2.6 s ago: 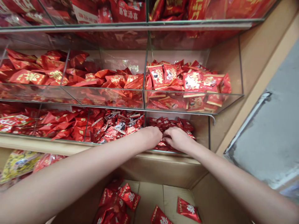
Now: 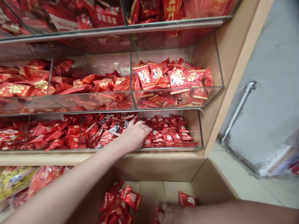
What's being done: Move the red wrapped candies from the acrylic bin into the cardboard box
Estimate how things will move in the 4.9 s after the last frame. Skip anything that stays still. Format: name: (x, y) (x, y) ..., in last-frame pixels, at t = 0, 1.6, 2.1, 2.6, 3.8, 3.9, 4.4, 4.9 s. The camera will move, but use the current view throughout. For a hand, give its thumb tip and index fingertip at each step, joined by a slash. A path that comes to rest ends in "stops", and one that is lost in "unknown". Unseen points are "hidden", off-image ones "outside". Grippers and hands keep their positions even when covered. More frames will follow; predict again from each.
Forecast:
red candy packet with white character: (158, 216) outside hidden hidden hidden hidden hidden hidden
left hand: (147, 135)/(152, 133) (148, 145)/(157, 131) (149, 146)/(159, 129) (146, 142)/(155, 137) (154, 139)/(151, 139) (153, 142)/(153, 139) (154, 132)/(152, 129) (150, 134)/(149, 132)

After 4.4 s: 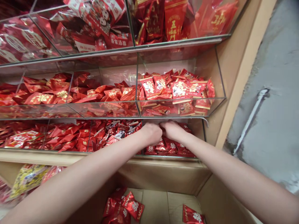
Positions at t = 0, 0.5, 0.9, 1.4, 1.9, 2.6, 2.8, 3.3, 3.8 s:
left hand: (158, 138)/(156, 136) (154, 141)/(153, 139) (157, 138)/(161, 128) (154, 135)/(155, 137) (159, 141)/(158, 138) (152, 145)/(157, 144) (153, 142)/(154, 144) (155, 139)/(157, 137) (152, 139)/(156, 138)
right hand: (162, 132)/(161, 130) (162, 128)/(162, 130) (164, 128)/(164, 130) (165, 130)/(166, 131) (162, 137)/(163, 135) (159, 132)/(162, 129) (162, 132)/(164, 131) (165, 144)/(165, 145) (169, 140)/(167, 141)

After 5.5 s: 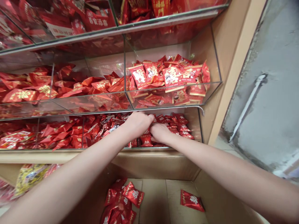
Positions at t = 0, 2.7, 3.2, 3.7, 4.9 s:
right hand: (152, 138)/(151, 132) (154, 127)/(155, 123) (159, 118)/(159, 115) (169, 121)/(161, 119) (164, 136)/(162, 138)

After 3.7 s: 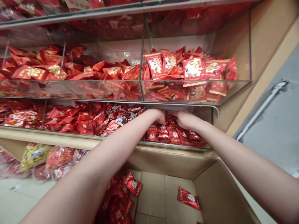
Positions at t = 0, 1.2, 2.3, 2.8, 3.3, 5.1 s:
red candy packet with white character: hidden hidden hidden hidden (160, 155) (157, 134)
left hand: (168, 126)/(167, 116) (157, 128)/(159, 130) unknown
right hand: (177, 118)/(168, 115) (171, 132)/(168, 134) outside unknown

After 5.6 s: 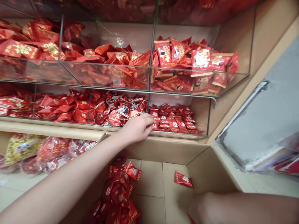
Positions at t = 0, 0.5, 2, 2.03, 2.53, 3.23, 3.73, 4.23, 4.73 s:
red candy packet with white character: (192, 220) (172, 197) (167, 139) (166, 137) (158, 120) hidden hidden hidden hidden
left hand: (154, 127)/(157, 125) (156, 130)/(159, 130) (174, 144)/(173, 136) (173, 140)/(170, 132) (160, 121)/(156, 116) (159, 137)/(162, 136) stops
right hand: outside (174, 201)/(178, 208) (180, 150)/(178, 135) (180, 148)/(179, 133) (173, 126)/(168, 125) (155, 109)/(155, 112) (160, 105)/(154, 104) (180, 106)/(178, 107) (180, 100)/(180, 98)

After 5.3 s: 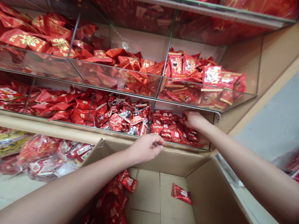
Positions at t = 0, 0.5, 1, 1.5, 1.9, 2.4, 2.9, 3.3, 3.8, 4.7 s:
left hand: (163, 148)/(165, 147) (162, 148)/(165, 148) (183, 123)/(185, 120) (181, 124)/(182, 120) (180, 124)/(182, 116) (174, 121)/(171, 122) (177, 121)/(175, 120) (180, 123)/(178, 120) (170, 151)/(172, 154) (163, 171)/(166, 172)
right hand: (184, 121)/(182, 118) (183, 130)/(181, 116) (189, 124)/(187, 123) (190, 119)/(190, 120) (187, 119)/(186, 115) (185, 123)/(182, 118) (180, 119)/(176, 118) (189, 124)/(183, 124) (187, 138)/(183, 138) (169, 128)/(171, 128)

